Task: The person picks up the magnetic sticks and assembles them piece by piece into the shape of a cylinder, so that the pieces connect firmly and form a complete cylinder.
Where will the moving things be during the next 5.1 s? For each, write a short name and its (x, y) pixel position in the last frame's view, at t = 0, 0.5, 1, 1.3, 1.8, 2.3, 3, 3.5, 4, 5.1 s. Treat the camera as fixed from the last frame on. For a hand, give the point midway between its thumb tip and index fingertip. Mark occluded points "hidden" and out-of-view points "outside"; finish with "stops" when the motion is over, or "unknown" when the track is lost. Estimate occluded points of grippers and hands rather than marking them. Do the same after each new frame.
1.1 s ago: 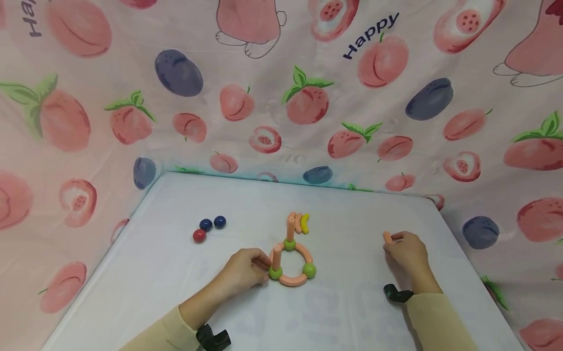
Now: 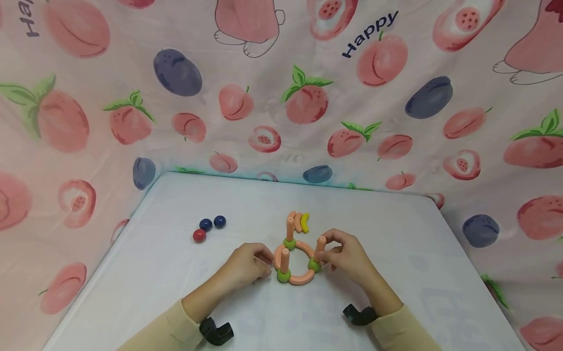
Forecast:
peach ring assembly with green balls and posts: (296, 261) (295, 261) (295, 262) (295, 261) (287, 261) (279, 259) (273, 260) stops
straight peach magnetic stick: (319, 249) (318, 252) (319, 252) (318, 249) (310, 245) (300, 239) (292, 237) stops
red magnetic ball: (199, 236) (199, 236) (199, 236) (199, 236) (199, 236) (199, 236) (199, 236) (199, 236) (199, 235) (246, 220)
left hand: (274, 266) (285, 236) (293, 235) (294, 237) (282, 239) (269, 240) (262, 245) (237, 239) (206, 226) (251, 218)
right hand: (319, 248) (316, 256) (318, 257) (316, 257) (307, 252) (298, 247) (292, 244) stops

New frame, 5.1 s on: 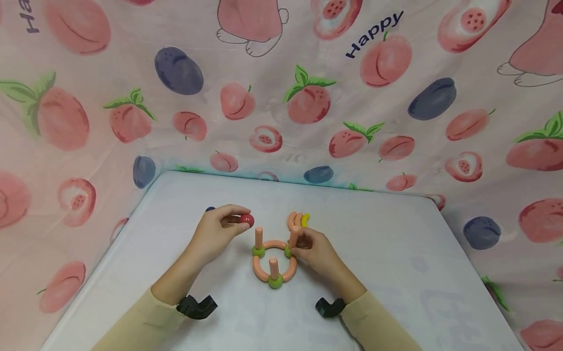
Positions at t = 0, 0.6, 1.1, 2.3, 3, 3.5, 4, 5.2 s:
straight peach magnetic stick: (293, 238) (293, 238) (293, 239) (294, 238) (294, 238) (293, 238) (294, 239) (301, 249)
red magnetic ball: (247, 220) (260, 221) (261, 223) (260, 222) (260, 222) (260, 222) (260, 222) (270, 222)
blue magnetic ball: (209, 209) (209, 209) (209, 209) (215, 210) (212, 211) (210, 212) (229, 215) (252, 236)
left hand: (252, 219) (264, 219) (265, 221) (218, 206) (217, 212) (215, 211) (232, 213) (256, 235)
right hand: (292, 246) (292, 246) (292, 246) (292, 246) (292, 246) (292, 245) (293, 246) (298, 256)

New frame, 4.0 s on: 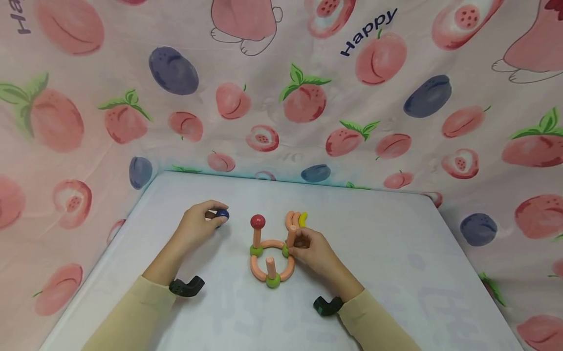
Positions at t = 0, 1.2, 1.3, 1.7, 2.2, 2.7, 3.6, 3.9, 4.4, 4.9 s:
peach ring assembly with green balls and posts: (272, 261) (276, 266) (276, 266) (276, 266) (277, 268) (279, 269) (280, 270) stops
straight peach magnetic stick: (291, 238) (298, 248) (298, 248) (298, 251) (299, 252) (301, 254) (300, 255) (301, 256) (301, 256) (307, 260)
red magnetic ball: (258, 221) (267, 222) (268, 222) (269, 222) (271, 222) (272, 222) (268, 218) (268, 221) (278, 223) (286, 220)
blue magnetic ball: (223, 214) (246, 235) (250, 240) (261, 256) (267, 260) (270, 262) (271, 264) (271, 265) (270, 262) (274, 257)
left hand: (229, 213) (253, 234) (257, 239) (269, 254) (275, 259) (278, 262) (276, 263) (276, 264) (275, 262) (279, 255)
right hand: (290, 245) (296, 255) (296, 255) (296, 258) (297, 260) (304, 259) (272, 241) (267, 244) (271, 246) (278, 244)

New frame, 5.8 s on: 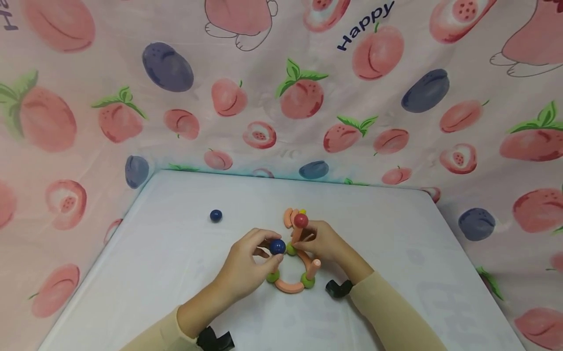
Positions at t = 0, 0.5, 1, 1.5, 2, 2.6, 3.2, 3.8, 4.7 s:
curved peach magnetic stick: (287, 217) (287, 217) (287, 217) (287, 217) (287, 217) (286, 216) (275, 213) (273, 213) (285, 220)
left hand: (284, 248) (282, 247) (278, 240) (278, 247) (263, 236) (281, 219) (277, 220) (278, 214) (292, 220)

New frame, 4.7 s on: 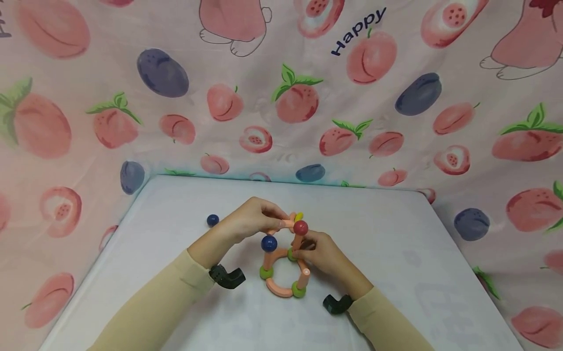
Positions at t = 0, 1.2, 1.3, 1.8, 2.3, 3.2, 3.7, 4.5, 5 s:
peach ring assembly with green balls and posts: (285, 272) (285, 273) (285, 273) (284, 271) (275, 273) (271, 269) stops
straight peach magnetic stick: (303, 280) (302, 279) (303, 279) (302, 279) (298, 274) (295, 262) (293, 261) (289, 250) (287, 242)
red magnetic ball: (301, 227) (301, 227) (301, 227) (298, 227) (282, 224) (267, 221) (264, 223) (252, 231) (251, 234)
blue magnetic ball: (269, 244) (267, 243) (267, 243) (265, 244) (255, 251) (251, 255) (252, 258) (265, 269) (275, 268)
curved peach magnetic stick: (281, 224) (280, 225) (280, 225) (277, 225) (262, 228) (249, 232) (248, 234) (247, 250) (253, 256)
left hand: (289, 223) (276, 240) (277, 242) (284, 247) (281, 242) (272, 244) (268, 244) (255, 251) (255, 254)
right hand: (294, 251) (303, 251) (303, 252) (304, 257) (294, 252) (301, 262) (292, 269) (288, 257) (285, 249)

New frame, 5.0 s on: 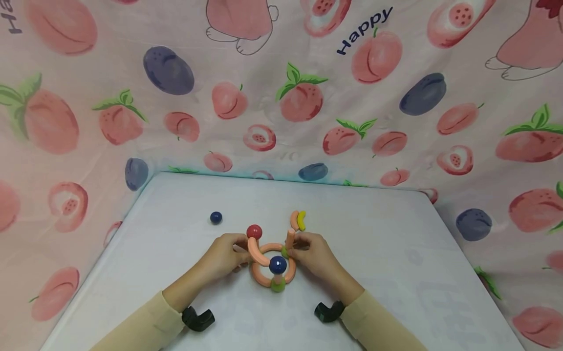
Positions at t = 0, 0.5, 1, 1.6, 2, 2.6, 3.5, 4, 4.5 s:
red magnetic ball: (254, 232) (252, 234) (252, 234) (250, 236) (249, 235) (248, 237) (252, 233) (255, 227) (255, 220)
blue magnetic ball: (278, 265) (280, 264) (280, 263) (280, 262) (280, 262) (279, 263) (279, 263) (272, 261) (260, 256)
blue magnetic ball: (216, 217) (218, 216) (219, 216) (278, 210) (284, 221) (284, 222) (285, 222) (291, 224) (292, 228)
curved peach magnetic stick: (257, 253) (259, 256) (258, 256) (257, 256) (257, 257) (255, 257) (257, 255) (254, 246) (247, 236)
left hand: (258, 252) (232, 226) (230, 216) (284, 212) (289, 222) (277, 209) (260, 250) (259, 244) (259, 238)

